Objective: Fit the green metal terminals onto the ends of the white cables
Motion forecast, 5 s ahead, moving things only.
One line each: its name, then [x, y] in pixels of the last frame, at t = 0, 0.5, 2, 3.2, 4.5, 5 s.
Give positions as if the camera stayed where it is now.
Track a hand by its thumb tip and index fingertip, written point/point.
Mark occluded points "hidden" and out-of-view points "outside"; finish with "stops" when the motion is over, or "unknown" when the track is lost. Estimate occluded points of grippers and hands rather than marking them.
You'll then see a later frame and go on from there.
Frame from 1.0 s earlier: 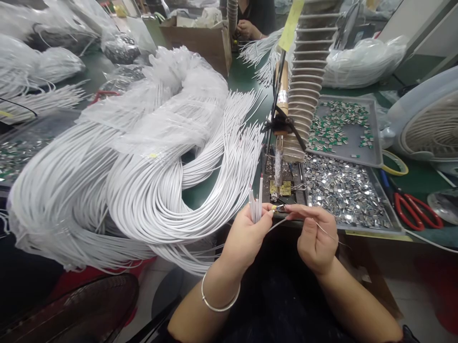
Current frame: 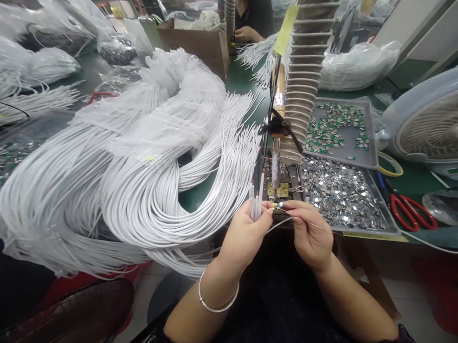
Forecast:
right hand: [295, 217]/[287, 215] [293, 214]/[286, 211] [289, 213]/[280, 209] [288, 216]/[283, 214] [286, 210]/[279, 206] [285, 215]/[277, 212]

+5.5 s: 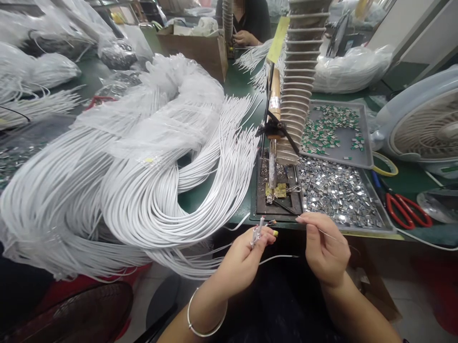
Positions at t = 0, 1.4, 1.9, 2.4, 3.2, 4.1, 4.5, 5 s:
bunch of white cables: [256, 234] [264, 224] [261, 221] [254, 221] [258, 217] [256, 221] [257, 222] [254, 217]
thin solder wire: [326, 233] [322, 233] [337, 196] [344, 204] [308, 232] [306, 231] [305, 225] [313, 229]
small metal terminal: hidden hidden [314, 188] [315, 191] [277, 220] [278, 224] [281, 222] [280, 218]
left hand: [271, 234]/[277, 242] [277, 223]/[282, 234] [278, 224]/[276, 226] [271, 218]/[269, 220] [273, 218]/[272, 224] [273, 221]/[272, 227] [279, 224]/[279, 230] [274, 219]/[275, 223]
right hand: [306, 228]/[298, 223] [296, 224]/[291, 225] [317, 191]/[315, 192] [316, 196]/[315, 196] [284, 223]/[278, 223] [284, 225]/[279, 227] [286, 221]/[281, 222] [300, 222]/[292, 204]

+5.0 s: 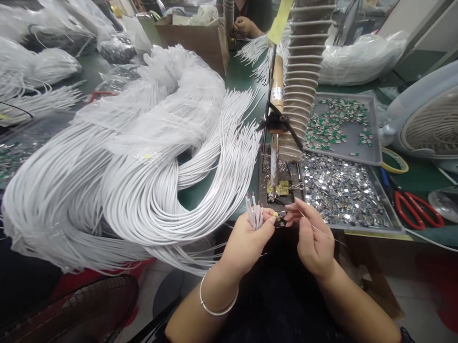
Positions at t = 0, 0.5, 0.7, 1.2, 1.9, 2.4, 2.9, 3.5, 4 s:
bunch of white cables: [255, 215] [254, 205] [253, 203] [249, 199] [247, 197] [249, 200] [249, 205] stops
thin solder wire: [316, 229] [312, 222] [311, 223] [306, 216] [303, 214] [305, 220] [307, 217] [307, 220] [306, 222]
small metal terminal: [282, 216] [280, 203] [279, 202] [278, 198] [277, 195] [275, 199] [275, 204] stops
left hand: [276, 217]/[276, 222] [274, 205]/[274, 212] [274, 205]/[273, 210] [273, 199]/[270, 208] [271, 197]/[269, 206] [273, 203]/[270, 210] [271, 205]/[270, 205] [271, 205]/[272, 207] [272, 205]/[271, 210]
right hand: [303, 221]/[295, 202] [296, 217]/[289, 213] [294, 215]/[286, 212] [293, 212]/[284, 209] [290, 209]/[280, 205] [289, 212]/[279, 207] [291, 213]/[284, 211] stops

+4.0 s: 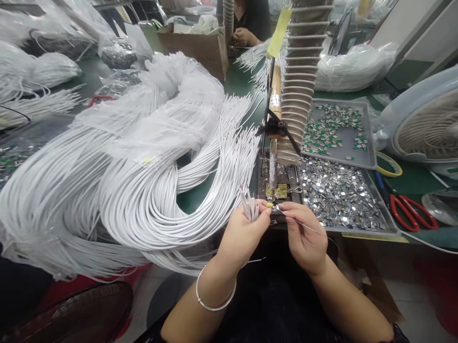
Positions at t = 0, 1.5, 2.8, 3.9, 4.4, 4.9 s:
bunch of white cables: [250, 209] [249, 204] [249, 229] [250, 225] [256, 228] [255, 226]
thin solder wire: [304, 225] [298, 222] [342, 193] [312, 256] [308, 228] [307, 231]
small metal terminal: [276, 207] [275, 200] [281, 229] hidden hidden hidden
small metal terminal: hidden hidden [320, 186] hidden [279, 223] [280, 226]
left hand: [270, 208]/[270, 213] [269, 204]/[268, 210] [264, 221]/[271, 226] [268, 217]/[269, 223] [276, 223]/[274, 229] [277, 223]/[274, 231]
right hand: [288, 218]/[281, 216] [284, 212]/[276, 207] [322, 189]/[319, 187] [278, 247]/[273, 253] [285, 222]/[280, 226] [284, 224]/[283, 234]

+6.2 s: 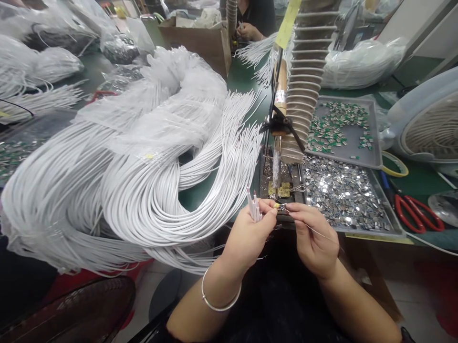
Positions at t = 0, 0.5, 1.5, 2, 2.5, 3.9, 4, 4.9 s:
bunch of white cables: [254, 209] [252, 204] [251, 205] [253, 202] [248, 197] [241, 225] [245, 222] [258, 214]
thin solder wire: [313, 230] [307, 223] [312, 226] [311, 221] [303, 216] [336, 239] [339, 221] [344, 191]
small metal terminal: [282, 207] [280, 201] [279, 203] [281, 200] [279, 196] [269, 254] [268, 252] hidden
left hand: [276, 208]/[272, 217] [276, 204]/[269, 214] [276, 206]/[268, 215] [276, 204]/[268, 213] [273, 200]/[263, 208] [257, 215]/[265, 221] [263, 215]/[265, 221] [273, 219]/[271, 217]
right hand: [297, 222]/[290, 218] [293, 216]/[284, 211] [294, 218]/[287, 210] [292, 216]/[286, 213] [290, 211]/[283, 207] [311, 225]/[303, 216] [321, 213]/[311, 204] [321, 190]/[317, 187]

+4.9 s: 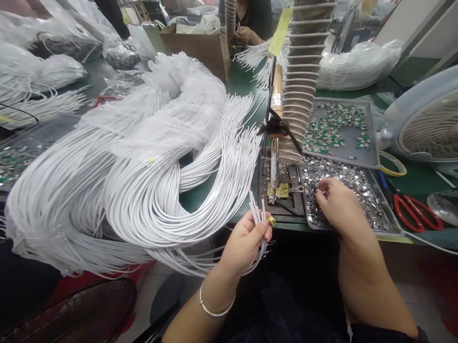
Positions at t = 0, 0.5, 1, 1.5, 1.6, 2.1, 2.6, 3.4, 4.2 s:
bunch of white cables: [257, 214] [251, 219] [252, 218] [256, 218] [256, 218] [257, 220] [255, 220] [260, 225] [253, 212]
thin solder wire: [342, 191] [341, 197] [327, 223] [311, 228] [311, 228] [313, 230] [312, 230] [310, 225] [311, 220]
small metal terminal: hidden [316, 191] [294, 216] [280, 220] [280, 219] [281, 219] [281, 221] [283, 219] [280, 206]
left hand: [272, 219]/[269, 217] [272, 216]/[263, 225] [274, 215]/[271, 220] [276, 218]/[273, 224] [276, 217]/[273, 224] [277, 218]/[274, 225] [276, 217]/[273, 224] [282, 224]/[276, 231] [272, 209]/[266, 217]
right hand: [320, 190]/[316, 187] [319, 197]/[314, 194] [297, 217]/[296, 224] [287, 223]/[281, 223] [286, 222]/[281, 222] [287, 223]/[283, 224] [290, 225]/[284, 226] [290, 219]/[283, 220] [299, 217]/[293, 216]

